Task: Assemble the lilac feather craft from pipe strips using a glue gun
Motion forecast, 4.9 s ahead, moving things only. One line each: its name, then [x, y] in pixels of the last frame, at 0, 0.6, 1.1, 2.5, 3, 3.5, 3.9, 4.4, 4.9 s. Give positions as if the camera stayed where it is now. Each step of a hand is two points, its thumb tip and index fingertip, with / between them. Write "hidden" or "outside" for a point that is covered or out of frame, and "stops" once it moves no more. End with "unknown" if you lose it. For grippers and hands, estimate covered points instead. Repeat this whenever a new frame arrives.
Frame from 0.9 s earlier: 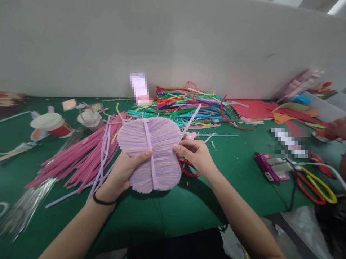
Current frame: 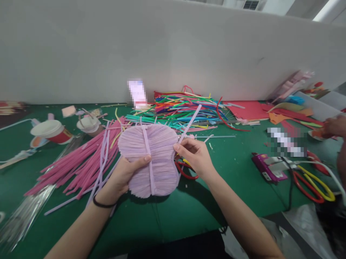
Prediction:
lilac pipe-cleaner feather craft: [149, 159] [126, 139] [135, 158] [108, 134] [158, 148] [145, 147] [137, 145] [142, 147] [144, 148]
left hand: [155, 156]/[150, 143] [130, 138]/[125, 128] [133, 147]/[133, 139] [114, 134]/[105, 128] [144, 159]/[153, 152] [140, 143]/[139, 136] [134, 143]/[132, 135] [136, 143]/[136, 137] [140, 144]/[140, 137]
right hand: [173, 146]/[176, 151] [187, 133]/[185, 150] [171, 119]/[163, 108] [193, 122]/[183, 115] [188, 141]/[182, 135] unknown

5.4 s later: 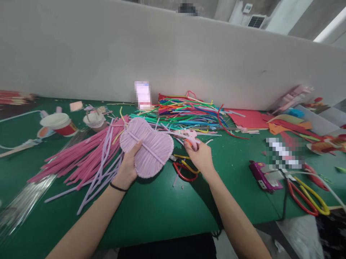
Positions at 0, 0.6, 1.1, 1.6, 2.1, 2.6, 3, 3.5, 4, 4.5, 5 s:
lilac pipe-cleaner feather craft: [147, 147] [147, 148] [147, 147] [147, 147] [146, 146] [145, 146] [144, 145] [142, 145] [139, 144] [139, 144] [136, 143]
pink glue gun: [189, 136] [190, 137] [190, 136] [191, 136] [191, 137] [191, 137] [191, 137] [190, 138] [189, 138] [187, 139] [184, 141]
left hand: [143, 143]/[143, 137] [144, 143]/[143, 137] [143, 143]/[143, 137] [143, 143]/[144, 137] [142, 143]/[143, 137] [141, 142]/[143, 137] [140, 142]/[141, 136] [138, 141]/[139, 135] [135, 140]/[136, 134] [134, 139]/[135, 134] [132, 139]/[133, 133]
right hand: [185, 142]/[189, 149] [186, 143]/[189, 149] [187, 142]/[191, 149] [187, 143]/[191, 149] [188, 143]/[194, 151] [188, 143]/[194, 150] [188, 144]/[192, 150] [187, 145]/[193, 151] [186, 146]/[192, 152] [185, 147]/[190, 153] [181, 150]/[190, 154]

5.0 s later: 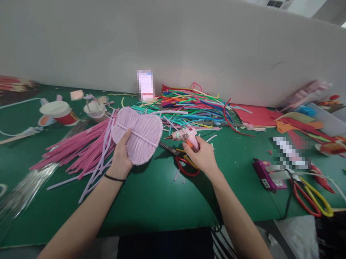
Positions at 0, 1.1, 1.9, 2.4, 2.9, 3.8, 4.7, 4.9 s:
lilac pipe-cleaner feather craft: [137, 135] [138, 136] [139, 136] [140, 136] [141, 136] [143, 136] [146, 138] [147, 138]
pink glue gun: [188, 135] [186, 136] [188, 134] [190, 133] [191, 133] [194, 132] stops
left hand: [133, 131]/[135, 125] [134, 131]/[135, 124] [134, 131]/[136, 126] [135, 132]/[138, 127] [136, 132]/[138, 126] [138, 133]/[140, 127] [141, 134]/[144, 128] [142, 134]/[145, 129]
right hand: [184, 144]/[193, 149] [184, 145]/[188, 148] [186, 143]/[192, 149] [187, 142]/[194, 148] [188, 141]/[194, 148] [191, 140]/[196, 147] stops

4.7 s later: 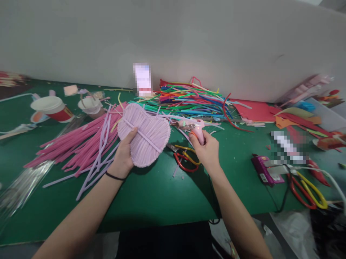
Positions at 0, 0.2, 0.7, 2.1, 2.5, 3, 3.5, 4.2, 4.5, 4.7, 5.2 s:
lilac pipe-cleaner feather craft: [144, 135] [145, 134] [147, 137] [142, 133] [122, 127] [141, 130] [176, 108] [180, 110] [177, 114] [177, 114] [179, 116]
pink glue gun: [195, 127] [195, 127] [196, 127] [192, 128] [188, 134] [198, 146] stops
left hand: [139, 130]/[141, 124] [139, 130]/[143, 125] [142, 132]/[145, 127] [136, 129]/[139, 123] [115, 122]/[119, 115] [127, 124]/[137, 118] [172, 167]/[177, 166] [146, 78]/[145, 81] [144, 79]/[142, 83] [144, 80]/[142, 86] [144, 80]/[142, 83]
right hand: [190, 134]/[195, 141] [190, 134]/[194, 141] [191, 134]/[193, 137] [189, 136]/[195, 144] [187, 139]/[195, 137] [164, 150]/[168, 141] [197, 115]/[195, 113] [205, 95]/[203, 95] [200, 95]/[199, 95] [200, 95]/[199, 94] [203, 93]/[201, 90]

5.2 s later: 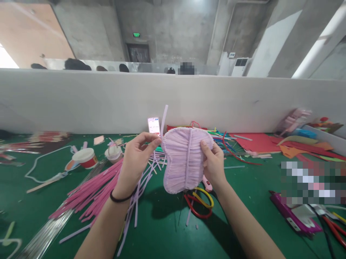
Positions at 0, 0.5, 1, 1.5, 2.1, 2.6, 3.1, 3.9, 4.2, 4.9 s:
lilac pipe-cleaner feather craft: [187, 160] [186, 161] [184, 163] [185, 164] [185, 164] [185, 164] [184, 164] [181, 166] [181, 167] [179, 169]
left hand: [162, 140]/[159, 140] [161, 139]/[160, 130] [159, 138]/[161, 135] [158, 139]/[162, 136] [156, 137]/[163, 136] [153, 137]/[165, 135] [152, 134]/[165, 136] [148, 134]/[166, 137] stops
right hand: [202, 141]/[200, 137] [201, 142]/[199, 139] [201, 143]/[198, 139] [201, 143]/[199, 139] [201, 143]/[199, 139] [200, 143]/[197, 139] [199, 145]/[196, 140] [196, 146]/[193, 143] [195, 146]/[192, 143] [193, 148]/[190, 144]

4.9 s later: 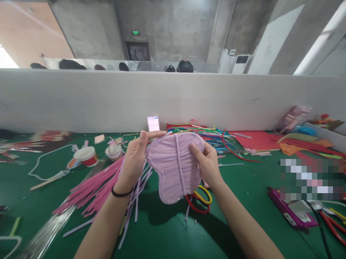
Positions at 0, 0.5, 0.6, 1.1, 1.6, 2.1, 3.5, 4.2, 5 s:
lilac pipe-cleaner feather craft: [176, 165] [175, 167] [176, 167] [174, 168] [174, 168] [174, 169] [175, 173] [172, 176] [172, 176]
left hand: [144, 131]/[166, 135] [144, 131]/[165, 138] [143, 131]/[165, 139] [142, 128]/[166, 139] [143, 129]/[166, 140] [144, 129]/[167, 140] [127, 128]/[168, 138] stops
right hand: [191, 145]/[188, 142] [190, 146]/[187, 143] [189, 146]/[187, 143] [188, 146]/[186, 144] [188, 146]/[185, 145] [188, 146]/[185, 145] [187, 145]/[184, 144] [183, 147]/[181, 146] [183, 147]/[181, 147]

